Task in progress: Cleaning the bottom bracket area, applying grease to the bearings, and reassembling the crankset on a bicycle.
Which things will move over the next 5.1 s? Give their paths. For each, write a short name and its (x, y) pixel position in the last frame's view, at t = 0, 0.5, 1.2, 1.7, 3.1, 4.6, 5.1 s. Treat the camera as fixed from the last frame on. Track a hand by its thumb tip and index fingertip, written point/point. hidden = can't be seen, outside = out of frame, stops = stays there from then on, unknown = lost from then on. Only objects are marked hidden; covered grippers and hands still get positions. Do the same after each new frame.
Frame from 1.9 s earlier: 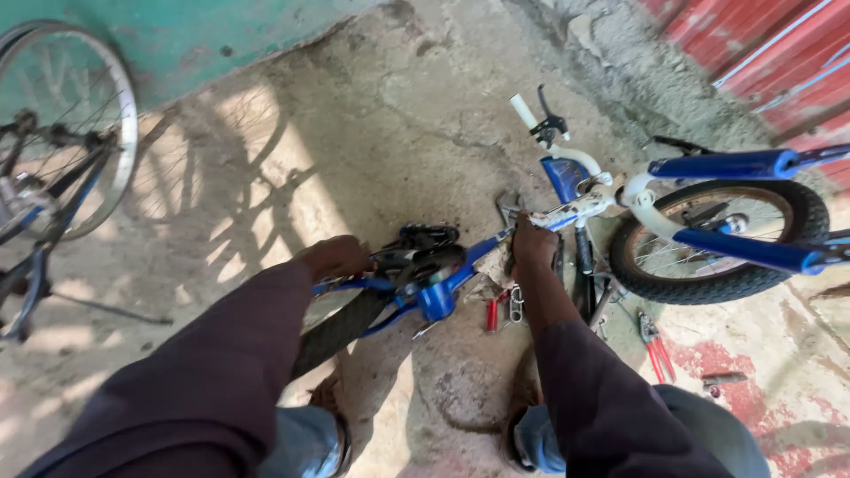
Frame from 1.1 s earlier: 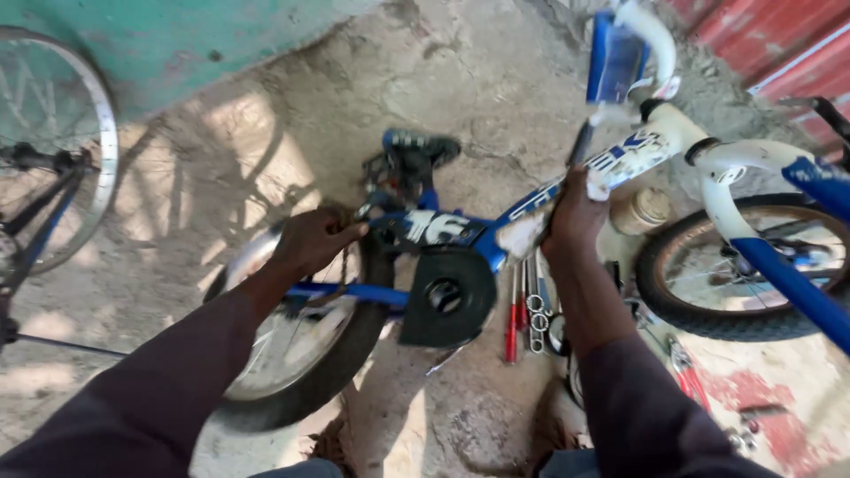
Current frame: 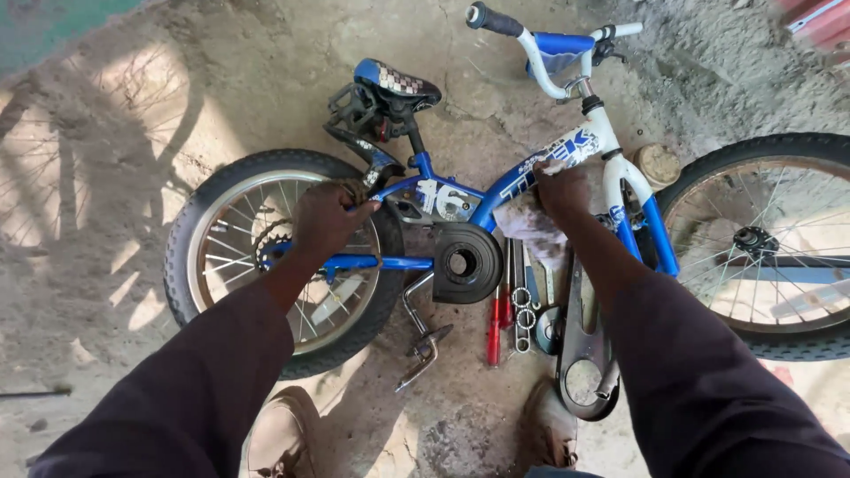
blue and white Trek child's bicycle: (478, 219) (488, 214) (486, 206) (501, 205) (491, 224) stops
dirty white rag: (529, 222) (443, 232) (454, 238) (467, 236) (447, 280) (455, 289) (459, 290)
left hand: (376, 193)/(337, 218) (386, 194)/(350, 209) (380, 191)/(348, 208) (381, 194)/(346, 210) (383, 201)/(352, 217) (387, 200)/(356, 213) (387, 209)/(356, 220)
right hand: (539, 181)/(559, 175) (439, 277)/(425, 250) (448, 298)/(445, 244) (459, 286)/(465, 239) (455, 325)/(448, 278) (472, 322)/(461, 299) (471, 319)/(464, 292)

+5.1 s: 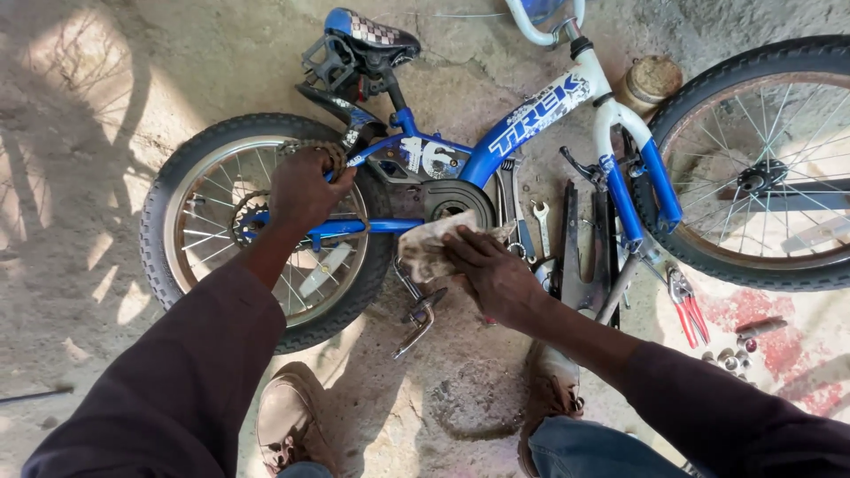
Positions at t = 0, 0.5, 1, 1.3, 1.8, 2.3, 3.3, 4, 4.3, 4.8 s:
dirty white rag: (436, 247) (433, 222) (417, 214) (423, 189) (453, 241) (331, 343) (426, 186) (443, 198) (453, 193) (479, 219)
right hand: (451, 277)/(442, 249) (446, 242)/(441, 215) (429, 233)/(433, 218) (437, 200)/(446, 187) (458, 263)/(466, 259) (378, 351)/(360, 348) (439, 212)/(417, 201) (464, 236)/(443, 232) (460, 234)/(444, 225) (492, 187)/(481, 189)

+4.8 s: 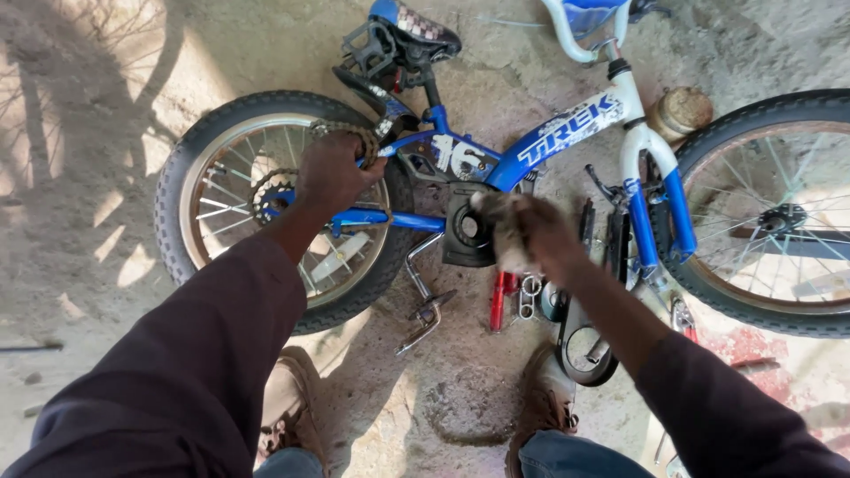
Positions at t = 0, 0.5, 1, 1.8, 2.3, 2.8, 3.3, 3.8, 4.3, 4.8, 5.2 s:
dirty white rag: (503, 228) (514, 197) (513, 184) (602, 174) (555, 177) (503, 188) (504, 201) (484, 214) (457, 235) (463, 250) (472, 241)
right hand: (521, 198)/(510, 199) (537, 210)/(547, 198) (545, 194)/(548, 203) (656, 123)/(673, 148) (593, 166)/(591, 162) (485, 251)/(485, 233) (478, 242)/(466, 246) (459, 234)/(464, 229) (469, 216)/(465, 214) (486, 221)/(480, 204) (452, 232)/(458, 213)

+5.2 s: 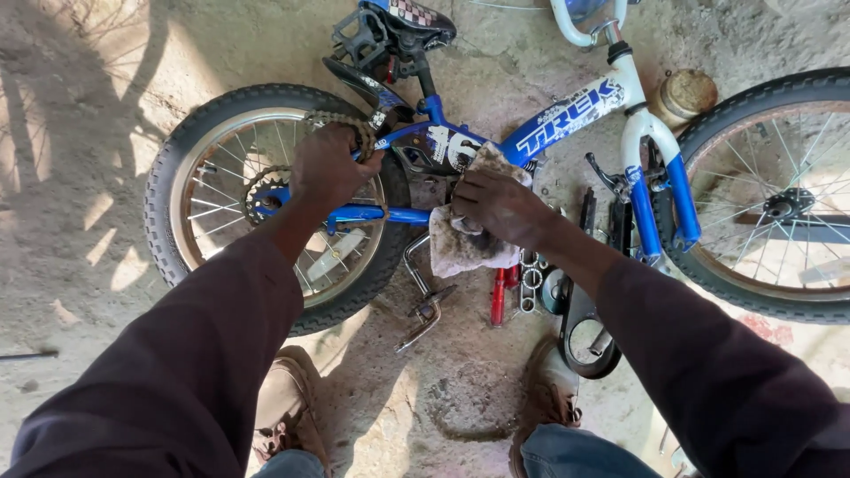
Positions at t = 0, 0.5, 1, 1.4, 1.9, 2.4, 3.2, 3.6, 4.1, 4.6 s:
dirty white rag: (471, 232) (456, 232) (454, 235) (458, 228) (552, 207) (467, 198) (451, 253) (439, 244) (458, 263) (487, 202)
right hand: (452, 223)/(457, 204) (476, 206)/(480, 196) (483, 216)/(484, 216) (483, 222)/(489, 223) (596, 146)/(572, 168) (481, 237)/(490, 229) (495, 177)/(465, 211) (532, 200)/(480, 214) (432, 253)/(465, 244) (481, 231)/(478, 237)

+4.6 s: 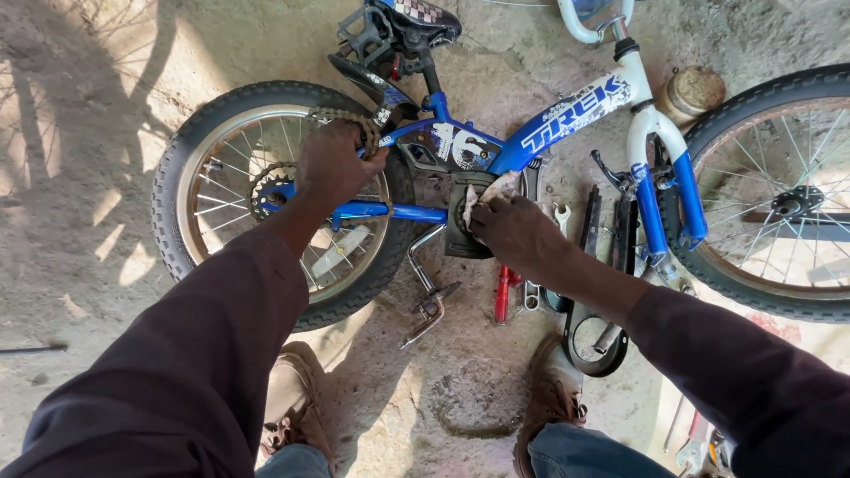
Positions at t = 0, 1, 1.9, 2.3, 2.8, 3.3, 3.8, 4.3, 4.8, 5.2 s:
dirty white rag: (491, 194) (439, 231) (418, 228) (427, 268) (550, 220) (500, 188) (582, 324) (603, 325) stops
right hand: (485, 223)/(483, 229) (455, 199)/(461, 212) (470, 191)/(463, 201) (473, 242)/(469, 233) (557, 177)/(578, 149) (474, 232)/(470, 224) (523, 251)/(517, 243) (498, 241)/(486, 219) (482, 247)/(465, 225) (487, 226)/(471, 208)

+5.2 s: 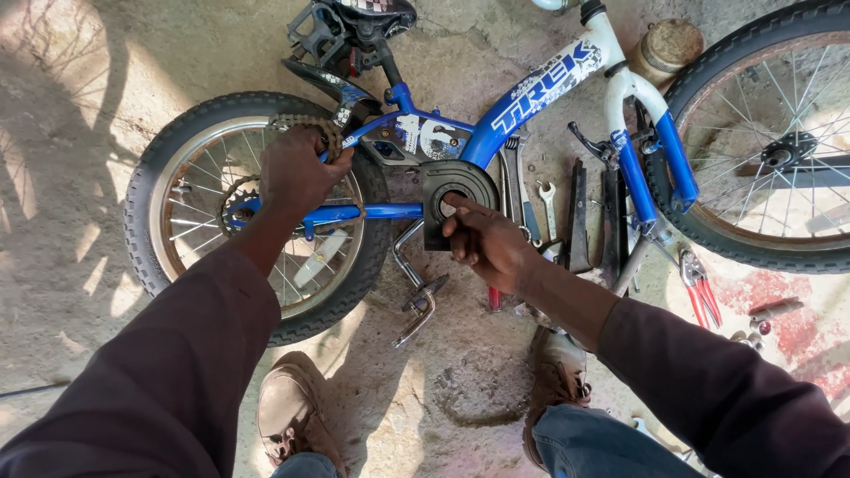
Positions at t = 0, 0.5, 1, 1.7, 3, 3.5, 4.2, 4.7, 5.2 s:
blue and white Trek child's bicycle: (474, 155) (474, 155) (474, 158) (474, 158) (478, 163) (480, 152) (478, 152) (469, 84) (438, 119)
dirty white rag: (538, 312) (538, 312) (538, 312) (538, 312) (543, 292) (633, 288) (640, 322) stops
left hand: (352, 150)/(316, 164) (351, 148)/(316, 166) (350, 150)/(315, 166) (349, 150)/(314, 164) (358, 128)/(345, 147) (420, 181)/(406, 195) (405, 221)/(406, 197) (386, 184)/(378, 149) (326, 205)/(329, 170)
right hand: (464, 213)/(447, 197) (470, 208)/(453, 197) (459, 208)/(470, 215) (466, 234)/(447, 213) (534, 282)/(551, 274) (656, 290)/(662, 264) (631, 175)/(643, 193) outside/(837, 14) outside

